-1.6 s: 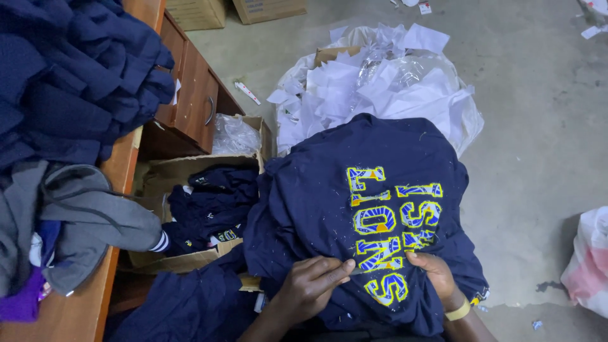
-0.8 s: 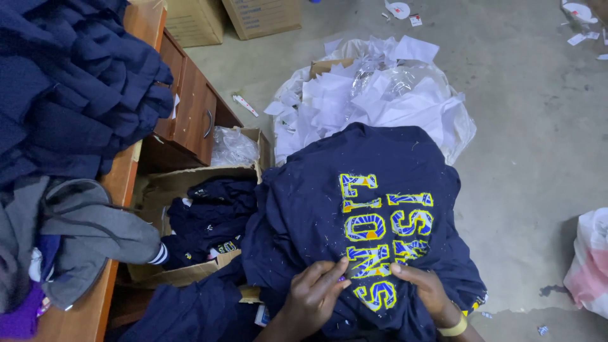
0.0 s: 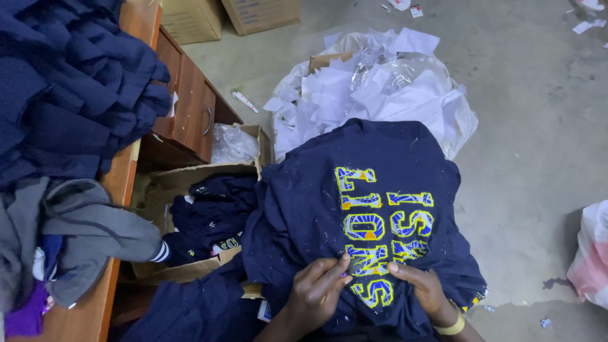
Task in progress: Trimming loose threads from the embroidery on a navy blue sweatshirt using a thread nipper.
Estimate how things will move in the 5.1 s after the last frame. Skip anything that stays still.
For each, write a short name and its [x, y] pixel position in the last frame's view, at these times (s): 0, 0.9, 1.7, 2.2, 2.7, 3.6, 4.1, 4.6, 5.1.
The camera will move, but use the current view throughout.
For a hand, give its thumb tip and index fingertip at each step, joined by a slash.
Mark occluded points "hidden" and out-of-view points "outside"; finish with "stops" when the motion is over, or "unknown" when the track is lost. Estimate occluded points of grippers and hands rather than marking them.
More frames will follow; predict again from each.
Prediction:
purple-handled thread nipper: [345, 273] [351, 258] [340, 252] [336, 255] [325, 247] [376, 277] [348, 232] [346, 229] [352, 237]
left hand: [347, 275]/[346, 258] [348, 261]/[353, 246] [341, 256]/[341, 237] [335, 259]/[337, 240] [333, 252]/[332, 229] [380, 283]/[386, 264] [349, 234]/[350, 220] [348, 233]/[347, 215] [341, 246]/[354, 228]
right hand: [406, 282]/[393, 270] [403, 287]/[398, 273] [413, 308]/[391, 289] unknown

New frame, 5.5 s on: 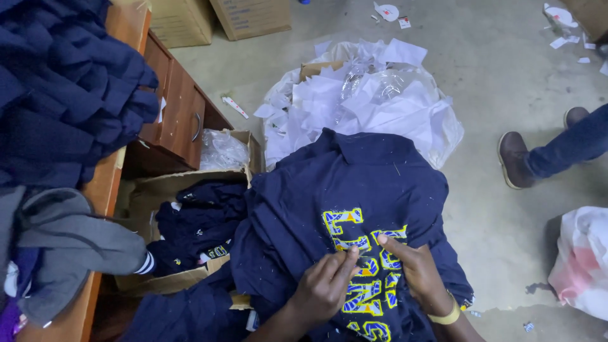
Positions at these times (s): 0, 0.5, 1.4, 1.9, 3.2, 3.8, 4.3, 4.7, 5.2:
left hand: [357, 270]/[356, 250] [350, 276]/[357, 256] [334, 258]/[330, 236] [328, 251]/[328, 229] [327, 255]/[329, 240] [329, 257]/[331, 241] [333, 256]/[336, 242] [330, 255]/[333, 246] [325, 249]/[331, 244]
right hand: [387, 254]/[379, 236] [388, 256]/[380, 240] [384, 241]/[358, 248] [366, 265]/[356, 262] [384, 245]/[361, 248] [382, 248]/[360, 251] [389, 275]/[381, 258] [390, 274]/[383, 259] [384, 258]/[368, 256]

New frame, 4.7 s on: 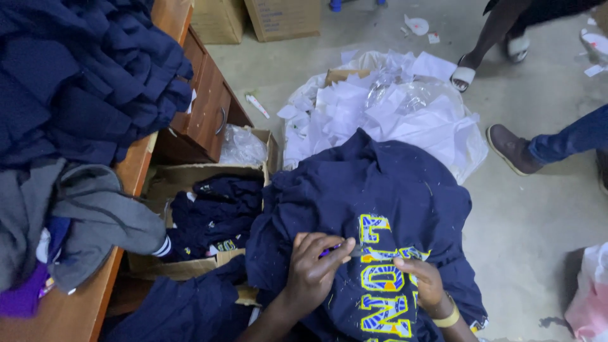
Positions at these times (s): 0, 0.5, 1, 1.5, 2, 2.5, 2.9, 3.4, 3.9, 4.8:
right hand: [403, 280]/[396, 264] [398, 263]/[381, 260] [400, 265]/[388, 262] [400, 261]/[384, 261] [399, 258]/[378, 256] [399, 259]/[381, 258] [397, 258]/[377, 257] [399, 263]/[384, 258] [401, 274]/[396, 256] [401, 281]/[396, 262]

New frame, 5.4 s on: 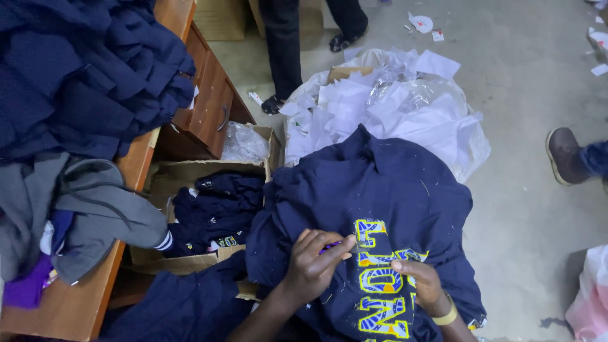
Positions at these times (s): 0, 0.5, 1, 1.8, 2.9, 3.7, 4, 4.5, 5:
purple-handled thread nipper: [341, 245] [342, 242] [341, 242] [346, 238] [333, 234] [337, 240] [335, 235] [335, 234] [347, 237]
left hand: [348, 249]/[354, 239] [348, 248]/[353, 236] [345, 242]/[352, 233] [354, 244]/[361, 229] [340, 236]/[339, 220] [342, 241]/[347, 230] [340, 236]/[342, 224] [330, 231]/[346, 227] [349, 240]/[355, 228]
right hand: [400, 283]/[395, 265] [398, 285]/[392, 270] [399, 284]/[391, 273] [392, 287]/[382, 272] [398, 276]/[371, 253] [400, 274]/[369, 257] [398, 273]/[370, 255] [396, 273]/[371, 256] [394, 290]/[387, 279]

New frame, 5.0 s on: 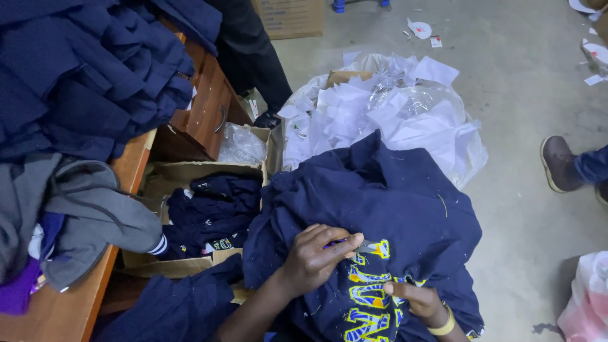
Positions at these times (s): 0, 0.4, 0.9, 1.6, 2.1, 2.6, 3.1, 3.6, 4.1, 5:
purple-handled thread nipper: [352, 245] [349, 242] [352, 239] [355, 239] [361, 235] [369, 235] [363, 233] [360, 237] [359, 238] [363, 247]
left hand: [354, 248]/[361, 236] [349, 243]/[360, 235] [353, 244]/[362, 232] [352, 245]/[363, 236] [362, 243]/[369, 228] [369, 242]/[377, 226] [361, 237]/[371, 226] [356, 235]/[369, 229] [359, 241]/[371, 233] [357, 252]/[374, 242]
right hand: [394, 297]/[387, 286] [390, 286]/[383, 274] [381, 285]/[379, 270] [395, 281]/[385, 270] [405, 289]/[403, 272] [402, 274]/[377, 268] [407, 270]/[385, 258] [410, 272]/[387, 248] [404, 274]/[380, 267] [404, 282]/[400, 268]

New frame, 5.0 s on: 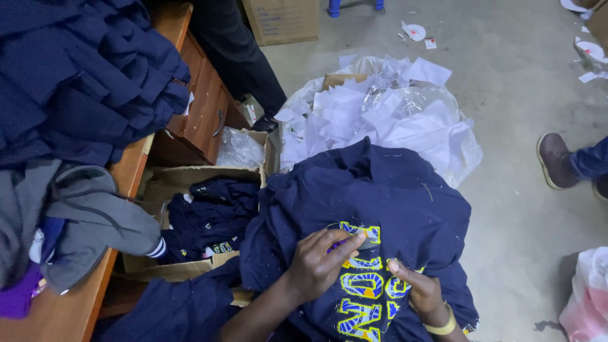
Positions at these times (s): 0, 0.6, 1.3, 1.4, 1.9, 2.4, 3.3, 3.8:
navy sweatshirt with LIONS embroidery: [359, 243] [359, 243] [357, 241] [357, 243] [357, 243] [358, 245] [356, 248] [382, 249]
purple-handled thread nipper: [351, 243] [352, 256] [356, 257] [357, 255] [351, 277] [349, 290] [354, 289] hidden
left hand: [346, 249]/[362, 238] [366, 276]/[368, 248] [356, 264]/[358, 250] [356, 262]/[359, 250] [357, 284]/[358, 263] [359, 296]/[360, 277] [346, 290]/[358, 276] [375, 321]/[374, 302]
right hand: [397, 281]/[393, 266] [401, 255]/[384, 255] [402, 269]/[395, 253] [402, 272]/[395, 257] [402, 257]/[371, 253] [394, 293]/[384, 275] [391, 286]/[381, 270] [408, 304]/[393, 285]

